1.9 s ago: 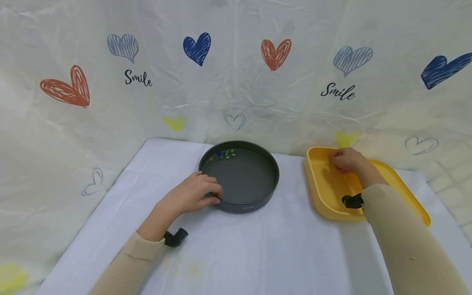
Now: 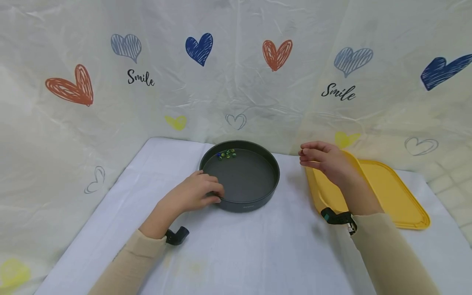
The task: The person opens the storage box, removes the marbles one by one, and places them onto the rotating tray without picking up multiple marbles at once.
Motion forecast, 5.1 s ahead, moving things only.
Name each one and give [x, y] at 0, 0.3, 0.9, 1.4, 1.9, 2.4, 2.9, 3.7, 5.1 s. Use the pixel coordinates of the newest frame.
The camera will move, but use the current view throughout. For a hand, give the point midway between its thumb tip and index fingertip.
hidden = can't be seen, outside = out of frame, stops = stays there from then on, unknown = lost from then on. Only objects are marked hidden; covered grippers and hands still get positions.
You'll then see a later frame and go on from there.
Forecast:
reddish-brown glass marble: [301, 152] [286, 154] [261, 157] [248, 170] [243, 178] [243, 181] [217, 157] stops
right hand: [308, 150] [294, 151] [268, 154] [253, 169] [249, 178] [248, 181] [249, 179] [302, 149] [334, 169]

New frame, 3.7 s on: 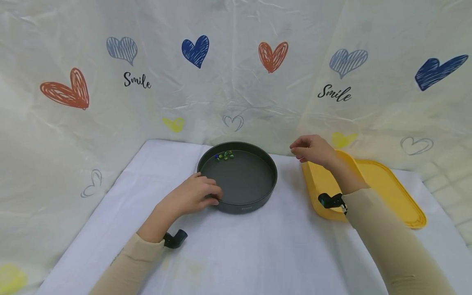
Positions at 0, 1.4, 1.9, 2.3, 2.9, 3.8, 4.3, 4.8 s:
green glass marble: hidden hidden hidden [306, 153] [284, 156] [257, 169] [247, 177] [245, 184]
right hand: [298, 150] [331, 169] [324, 155] [313, 149] [292, 152] [264, 167] [253, 177] [252, 185]

